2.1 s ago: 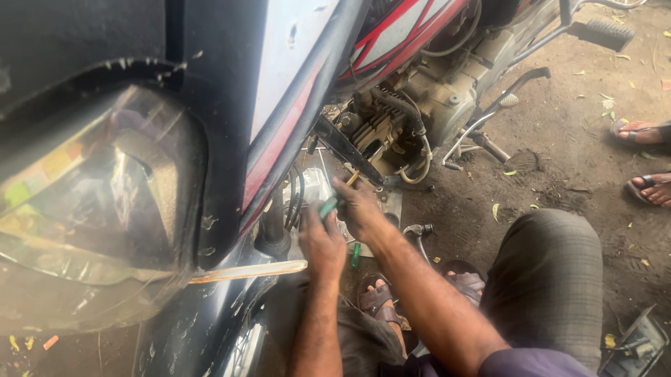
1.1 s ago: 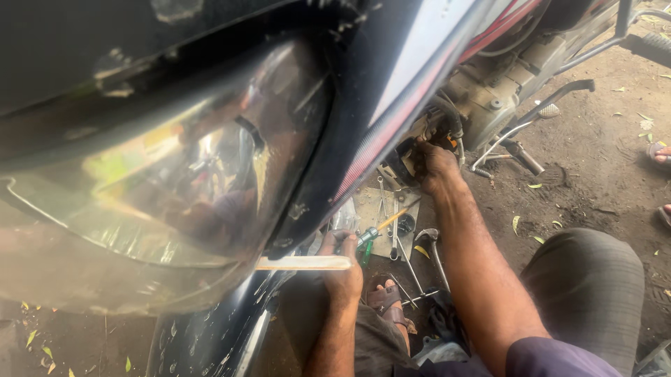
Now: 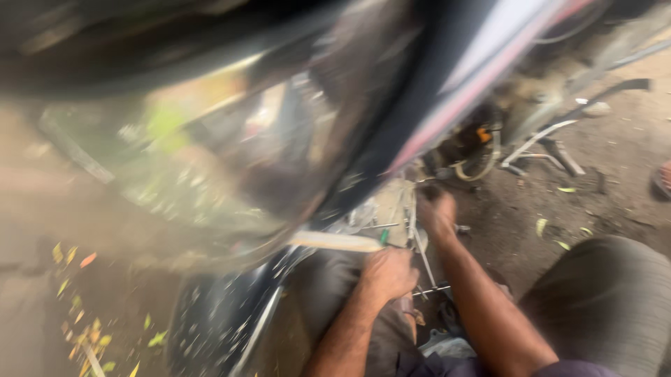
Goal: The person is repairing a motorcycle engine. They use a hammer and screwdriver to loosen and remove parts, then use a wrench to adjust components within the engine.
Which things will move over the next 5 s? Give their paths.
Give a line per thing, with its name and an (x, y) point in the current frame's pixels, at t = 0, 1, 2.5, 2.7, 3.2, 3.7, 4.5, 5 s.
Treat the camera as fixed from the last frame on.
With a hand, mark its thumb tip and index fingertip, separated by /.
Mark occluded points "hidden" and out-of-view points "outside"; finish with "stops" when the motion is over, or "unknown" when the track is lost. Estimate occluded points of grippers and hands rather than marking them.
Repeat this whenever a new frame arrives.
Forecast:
long T-handle socket wrench: (426, 262) (426, 262) (519, 244) (525, 216) (486, 196) (472, 197) (470, 201) (479, 212)
left hand: (414, 271)/(406, 265) (408, 274)/(400, 267) (450, 233)/(440, 217) (456, 187)/(454, 175) (446, 165)/(442, 156) (510, 229)/(493, 231) (509, 229)/(497, 221) (488, 210)/(490, 218)
right hand: (423, 188)/(422, 187) (492, 144)/(499, 134) (572, 254)/(572, 250) (571, 245)/(555, 239) (511, 221)/(512, 226) (529, 220)/(490, 219) (498, 226)/(494, 226) (529, 279)/(524, 278)

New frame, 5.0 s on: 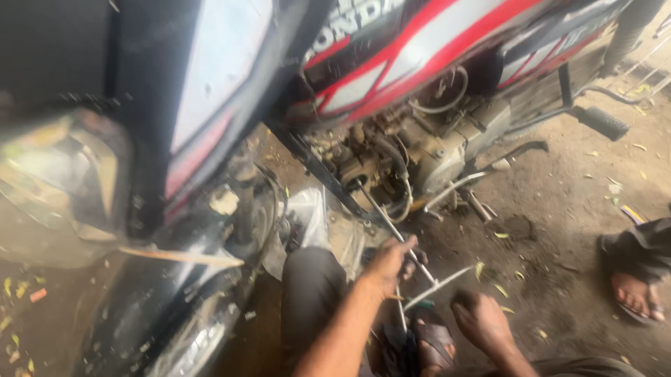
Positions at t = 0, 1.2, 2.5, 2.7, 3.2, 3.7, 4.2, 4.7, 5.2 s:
long T-handle socket wrench: (398, 236) (399, 232) (390, 234) (395, 235) (398, 243) (395, 246) (393, 239) (391, 236) (396, 250)
left hand: (414, 235)/(416, 242) (400, 223)/(408, 235) (393, 213)/(399, 227) (392, 217)/(401, 232) (391, 213)/(402, 226) (389, 209)/(389, 213) (366, 200)/(378, 208) (380, 210)/(394, 221) (371, 209)/(390, 214)
right hand: (458, 303)/(457, 302) (432, 270)/(436, 279) (457, 306)/(453, 304) (448, 302)/(446, 299) (424, 284)/(416, 291) (432, 330)/(428, 323) (449, 287)/(423, 313) (444, 312)/(428, 287) (359, 181)/(363, 187)

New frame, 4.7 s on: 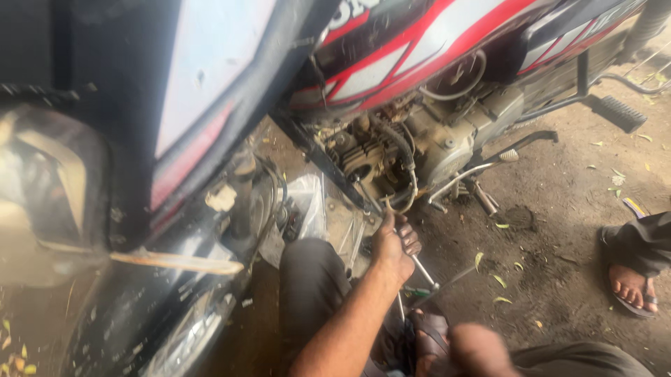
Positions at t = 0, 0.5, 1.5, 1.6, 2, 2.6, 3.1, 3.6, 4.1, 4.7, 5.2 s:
long T-handle socket wrench: (398, 237) (397, 249) (396, 227) (394, 229) (400, 230) (388, 237) (378, 232) (389, 255) (392, 286) (418, 284) (436, 268)
left hand: (387, 209)/(401, 221) (377, 207)/(396, 213) (379, 205)/(395, 215) (378, 205)/(393, 215) (402, 213)/(414, 227) (382, 204)/(387, 210) (374, 202)/(387, 211) (391, 235)/(406, 245) (391, 245)/(404, 254) (314, 210)/(323, 214) (289, 210)/(294, 218)
right hand: (451, 317)/(435, 290) (365, 177)/(368, 183) (456, 277)/(444, 301) (434, 285)/(421, 310) (453, 283)/(466, 272) (452, 232)/(451, 227) (369, 171)/(372, 179) (415, 191)/(408, 190) (407, 269)/(403, 258) (409, 286)/(410, 284) (422, 284)/(421, 283)

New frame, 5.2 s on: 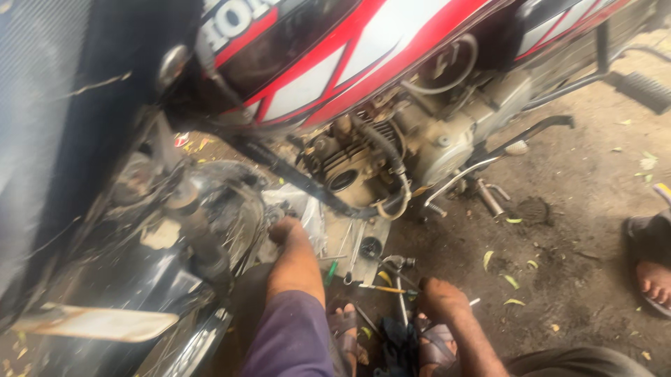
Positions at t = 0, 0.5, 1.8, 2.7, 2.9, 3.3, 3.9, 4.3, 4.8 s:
screwdriver with green handle and yellow shaft: (396, 291) (396, 291) (392, 239) (370, 215) (367, 221) (381, 228) (391, 196) (401, 185) (385, 193)
long T-handle socket wrench: (432, 290) (448, 272) (434, 291) stops
left hand: (281, 219)/(287, 227) (290, 179)/(296, 174) (374, 226)/(381, 237) (363, 199)/(373, 200) (361, 207)/(369, 210) (323, 211)/(322, 208) (333, 195)/(330, 174) (299, 162)/(314, 159) (298, 155)/(313, 148)
right hand: (422, 298)/(423, 296) (447, 294)/(453, 287) (415, 272)/(413, 248) (398, 231)/(399, 224) (380, 248)/(379, 229) (398, 257)/(392, 233) (409, 223)/(404, 202) (423, 209)/(415, 192) (400, 215)/(394, 196)

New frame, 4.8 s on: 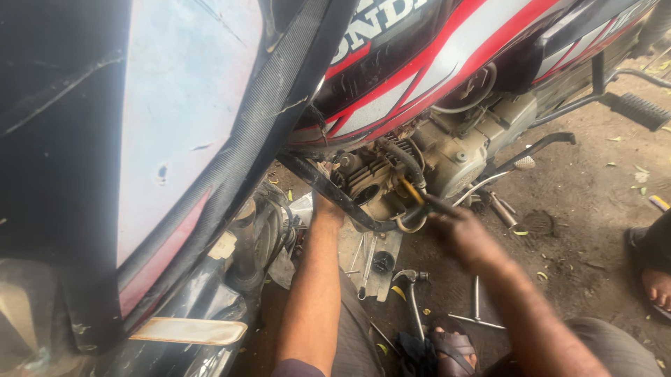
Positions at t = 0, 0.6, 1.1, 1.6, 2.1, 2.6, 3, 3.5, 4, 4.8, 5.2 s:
screwdriver with green handle and yellow shaft: (418, 198) (402, 201) (419, 188) (418, 184) (390, 188) (398, 188) (408, 183) (400, 186) (398, 194) (405, 146) (434, 126)
left hand: (329, 166)/(341, 159) (328, 165)/(342, 158) (328, 166)/(345, 162) (320, 163)/(347, 159) (323, 164)/(338, 161) (314, 163)/(336, 159) (319, 166)/(343, 160) (308, 168)/(328, 160) (308, 173)/(326, 166) (308, 170)/(325, 163) (314, 170)/(329, 166)
right hand: (434, 218)/(425, 201) (410, 225)/(409, 208) (430, 202)/(422, 189) (429, 199)/(425, 188) (395, 206)/(395, 189) (407, 211)/(407, 192) (420, 198)/(415, 181) (409, 202)/(410, 188) (398, 222)/(398, 210) (385, 162)/(393, 157) (420, 136)/(424, 123)

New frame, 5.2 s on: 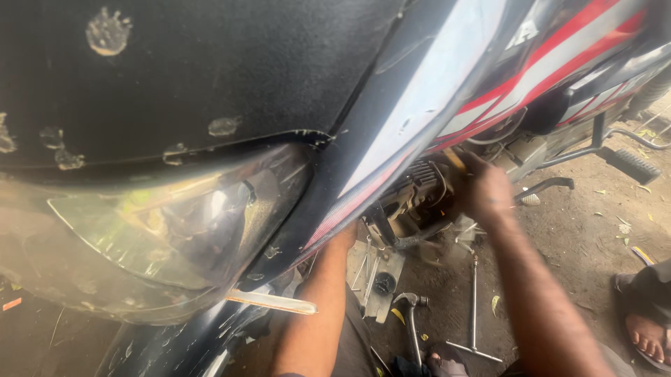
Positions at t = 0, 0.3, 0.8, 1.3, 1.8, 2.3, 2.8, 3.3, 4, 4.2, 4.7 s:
screwdriver with green handle and yellow shaft: (457, 162) (454, 168) (430, 192) (426, 192) (420, 196) (421, 198) (433, 213) (441, 215) (422, 221) (423, 213) (423, 225)
small metal engine cover: hidden hidden hidden hidden hidden (353, 227) (368, 249) (306, 260) hidden hidden hidden
left hand: (337, 190)/(349, 189) (345, 193)/(353, 193) (367, 195)/(359, 188) (349, 180)/(361, 185) (338, 183)/(355, 184) (338, 207)/(356, 211) (356, 235)/(374, 233) (305, 241)/(313, 241) (337, 182)/(352, 186) (329, 188)/(346, 189) (307, 177)/(324, 172)
right hand: (444, 169)/(448, 159) (458, 172)/(467, 165) (424, 205)/(426, 188) (415, 209)/(407, 199) (413, 212)/(402, 201) (411, 216)/(405, 187) (427, 230)/(423, 211) (434, 231)/(433, 211) (404, 230)/(405, 218) (403, 222)/(407, 210) (407, 214)/(409, 207)

